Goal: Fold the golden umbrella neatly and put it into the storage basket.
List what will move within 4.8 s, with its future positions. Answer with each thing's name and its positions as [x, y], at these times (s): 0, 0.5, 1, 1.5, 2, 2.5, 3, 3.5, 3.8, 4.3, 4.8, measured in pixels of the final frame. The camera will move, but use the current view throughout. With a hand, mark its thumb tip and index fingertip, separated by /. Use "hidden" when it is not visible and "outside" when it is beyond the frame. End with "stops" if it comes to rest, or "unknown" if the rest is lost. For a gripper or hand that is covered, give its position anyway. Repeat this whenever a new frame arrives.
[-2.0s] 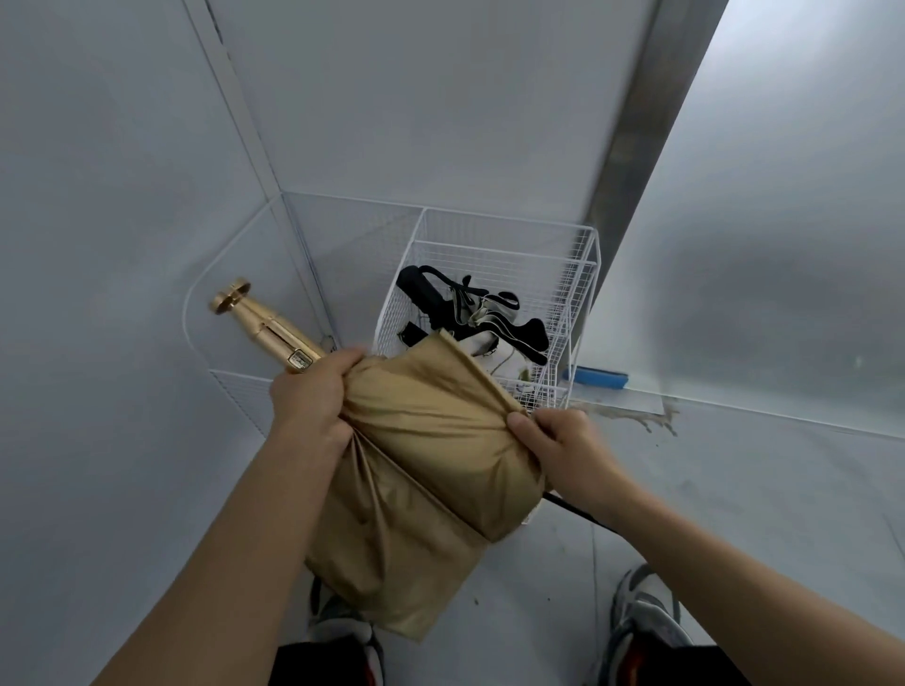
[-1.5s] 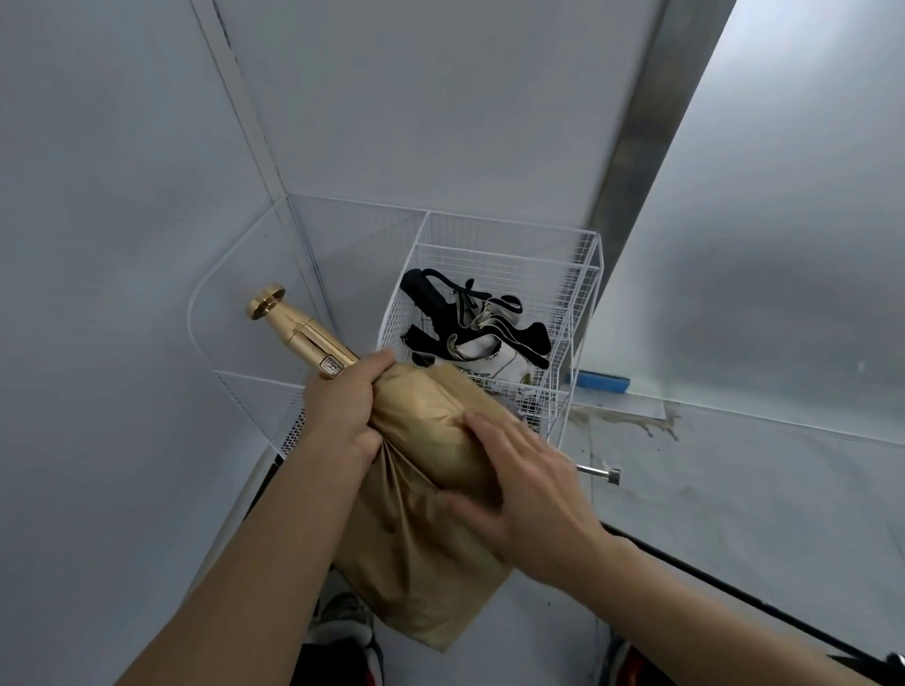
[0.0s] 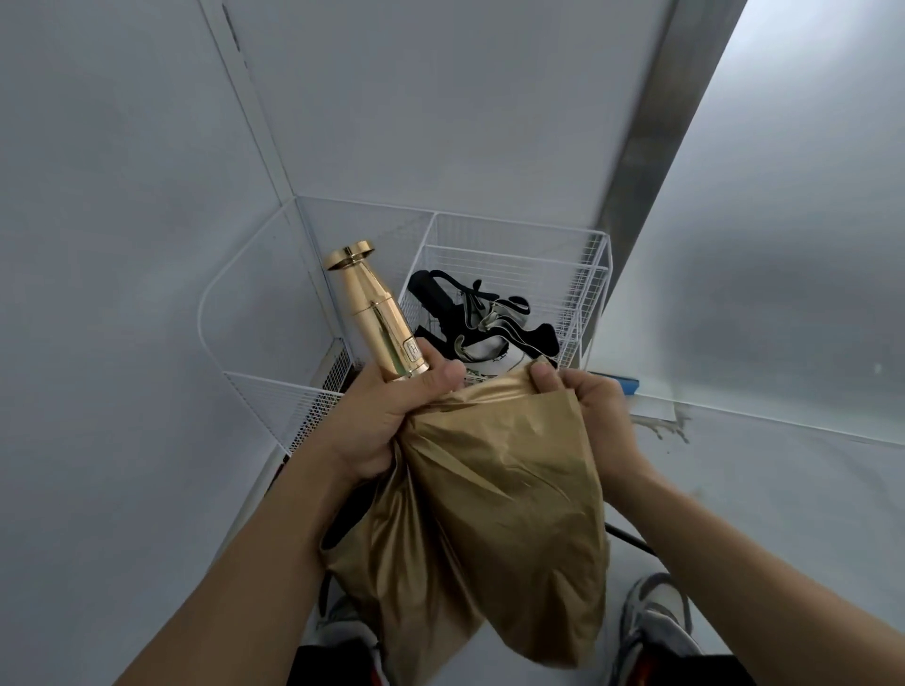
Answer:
golden folding umbrella: [460, 474] [422, 450] [421, 451] [410, 450] [413, 458] [386, 444] [426, 459] [437, 473] [401, 461] [400, 450] [429, 454]
left hand: [462, 374]/[443, 379] [396, 349]/[375, 359] [393, 343]/[378, 357] [402, 346]/[382, 362] [411, 357]/[404, 359] [362, 352]/[346, 356] [416, 371]/[402, 374] [448, 368]/[421, 380] [377, 343]/[368, 355] [376, 343]/[371, 362] [428, 350]/[435, 368]
right hand: [528, 356]/[532, 406] [490, 439]/[500, 466] [522, 391]/[534, 419] [443, 538]/[455, 454] [474, 538]/[463, 492] [484, 442]/[503, 457] [517, 385]/[509, 415] [503, 399]/[512, 432] [486, 437]/[505, 459] [440, 471]/[459, 403] [482, 534]/[451, 522]

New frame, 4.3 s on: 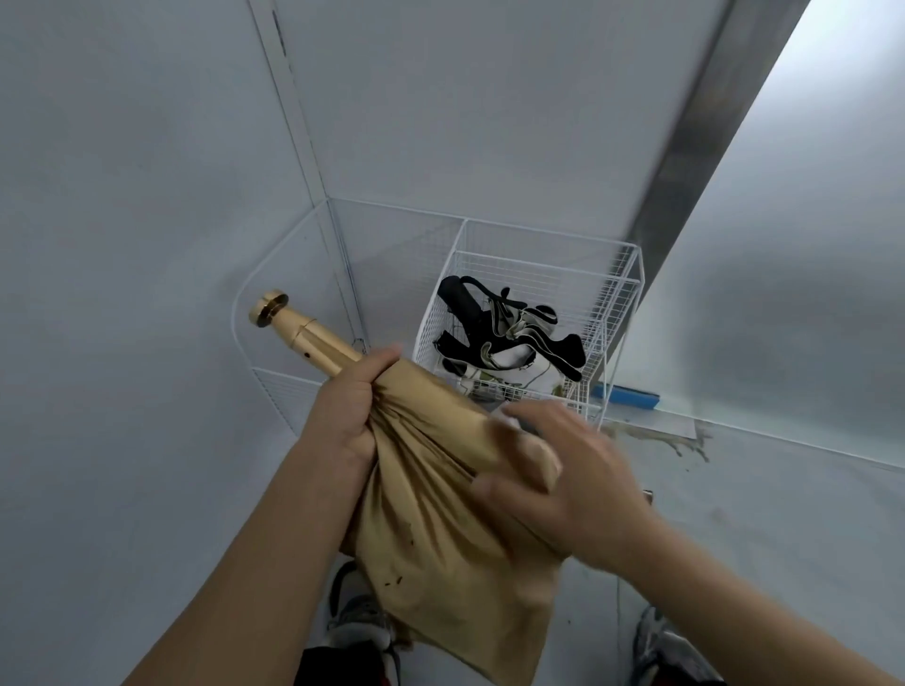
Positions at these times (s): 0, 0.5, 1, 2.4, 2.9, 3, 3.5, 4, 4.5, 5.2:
golden folding umbrella: [431, 455] [463, 461] [447, 460] [449, 451] [414, 446] [421, 452] [476, 475] [441, 460] [437, 456] [571, 368]
left hand: [411, 347]/[404, 365] [465, 356]/[470, 375] [419, 365]/[401, 364] [403, 339]/[391, 358] [367, 361]/[347, 367] [375, 362]/[358, 367] [488, 364]/[461, 367] [438, 349]/[426, 358] [427, 347]/[415, 360] [428, 360]/[428, 356]
right hand: [474, 479]/[492, 411] [515, 546]/[482, 531] [550, 412]/[546, 440] [542, 409]/[551, 465] [479, 530]/[475, 442] [497, 477]/[482, 447] [545, 399]/[528, 443] [549, 406]/[548, 379] [491, 518]/[507, 411] [581, 444]/[581, 407]

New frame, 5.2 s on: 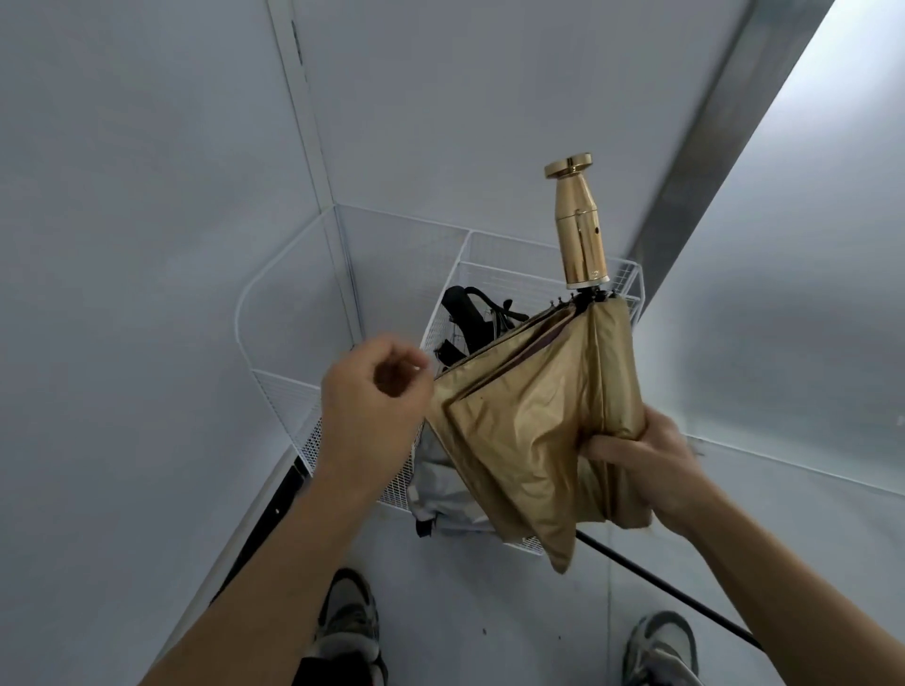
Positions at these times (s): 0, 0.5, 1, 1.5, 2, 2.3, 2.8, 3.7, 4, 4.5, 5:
golden folding umbrella: [573, 382] [579, 387] [589, 379] [505, 428] [466, 440] [460, 415] [473, 420] [471, 471] [456, 448] [484, 417] [471, 443]
left hand: [435, 369]/[435, 365] [473, 446]/[439, 438] [430, 406]/[428, 400] [502, 418]/[490, 382] [456, 386]/[434, 396] [455, 379]/[435, 363] [468, 367]/[455, 355] [444, 387]/[439, 394] [420, 384]/[413, 395] [466, 359]/[437, 360] [465, 387]/[434, 373]
right hand: [581, 457]/[582, 421] [581, 447]/[598, 405] [592, 452]/[602, 412] [542, 477]/[544, 438] [513, 519]/[526, 455] [484, 504]/[518, 414] [496, 506]/[537, 435] [515, 451]/[526, 424] [455, 525]/[487, 444] [512, 475]/[537, 453] [521, 416]/[502, 448]

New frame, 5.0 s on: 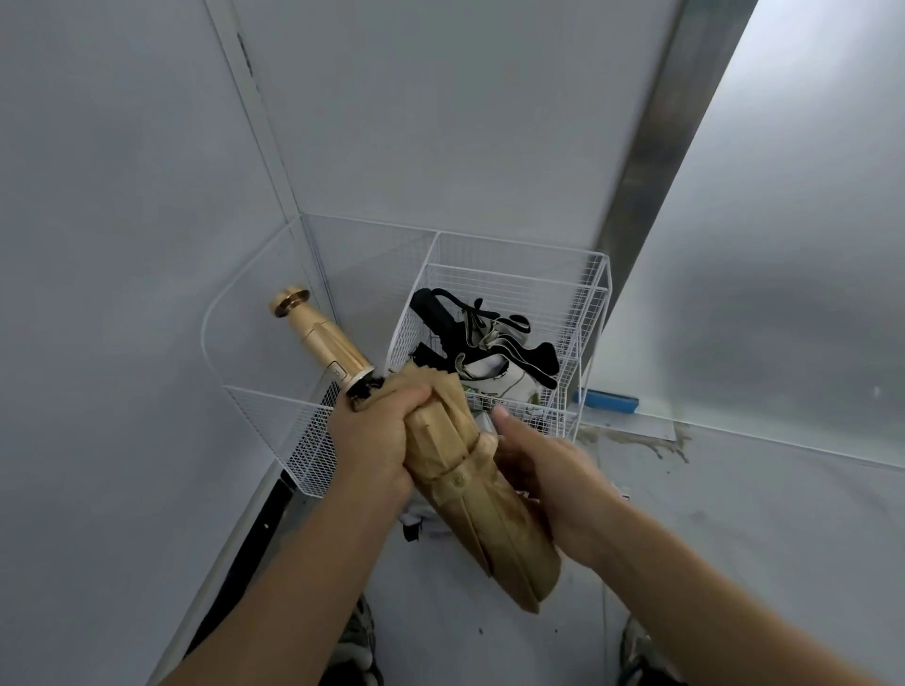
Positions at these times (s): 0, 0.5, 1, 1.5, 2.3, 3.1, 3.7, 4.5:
golden folding umbrella: [438, 446] [440, 449] [452, 434] [440, 456] [423, 439] [419, 426] [417, 435] [402, 438]
left hand: [430, 390]/[401, 378] [439, 376]/[434, 359] [463, 383]/[421, 374] [444, 377]/[438, 370] [418, 377]/[395, 370] [428, 376]/[401, 348] [426, 382]/[411, 350] [402, 370]/[401, 368]
right hand: [484, 416]/[469, 448] [478, 455]/[458, 477] [484, 442]/[503, 471] [509, 419]/[493, 441] [473, 455]/[465, 457] [478, 437]/[473, 447] [467, 457]/[461, 462] [439, 477]/[403, 502]

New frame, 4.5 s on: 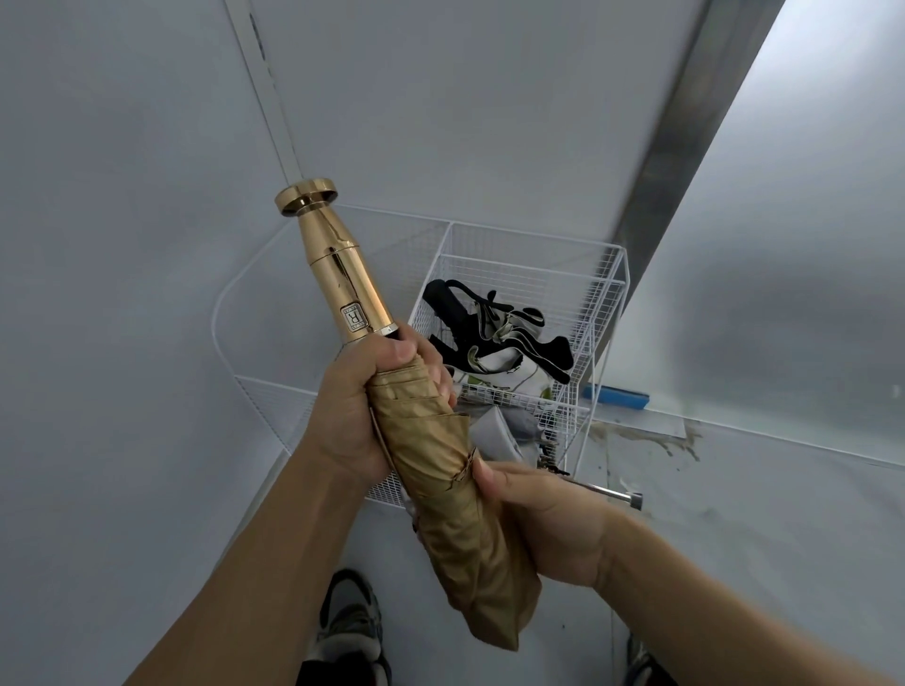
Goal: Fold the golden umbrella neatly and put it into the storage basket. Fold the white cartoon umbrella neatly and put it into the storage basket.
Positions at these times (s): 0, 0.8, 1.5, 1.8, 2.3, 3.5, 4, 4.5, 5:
golden folding umbrella: [421, 431] [443, 465] [534, 88] [495, 174] [474, 210] [474, 220] stops
white cartoon umbrella with black lining: [492, 344] [492, 344] [492, 344] [492, 344] [492, 344] [480, 355] [534, 341] [542, 430] [564, 443]
left hand: [423, 362]/[421, 360] [407, 323]/[425, 348] [426, 355]/[414, 334] [410, 336]/[417, 342] [403, 337]/[411, 352] [403, 333]/[413, 338] [407, 346]/[407, 335] [436, 424]/[446, 391] [516, 476]/[530, 504]
right hand: [459, 472]/[419, 497] [428, 546]/[427, 503] [488, 137]/[525, 103] [461, 208]/[488, 177] [449, 240]/[467, 228] [434, 338]/[462, 311] [526, 266]/[551, 267] [593, 327]/[608, 334] [658, 334]/[661, 348]

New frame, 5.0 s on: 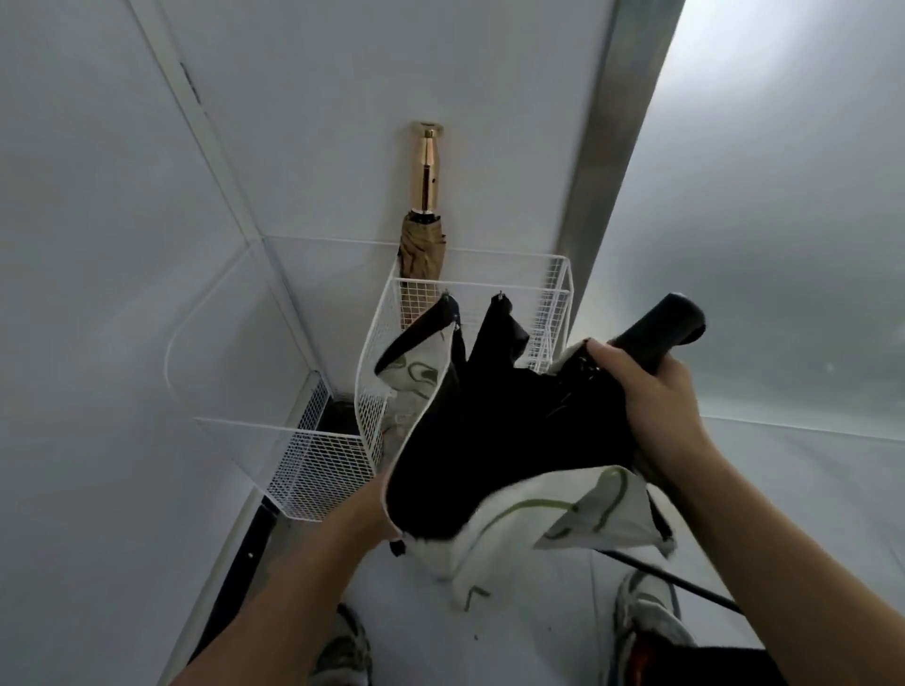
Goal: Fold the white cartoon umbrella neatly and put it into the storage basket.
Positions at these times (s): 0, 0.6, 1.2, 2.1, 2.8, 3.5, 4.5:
white cartoon umbrella with black lining: [516, 453] [531, 452] [478, 508] [420, 496] [427, 504] [433, 506] [401, 505]
left hand: [472, 490]/[488, 516] [410, 462]/[409, 438] [516, 488]/[496, 419] [435, 387]/[414, 383] [405, 363]/[398, 389] [416, 364]/[415, 386] [412, 372]/[405, 395]
right hand: [589, 342]/[594, 355] [577, 342]/[589, 357] [490, 416]/[498, 375] [539, 413]/[516, 404] [512, 393]/[510, 391] [496, 412]/[525, 405] [540, 388]/[535, 384]

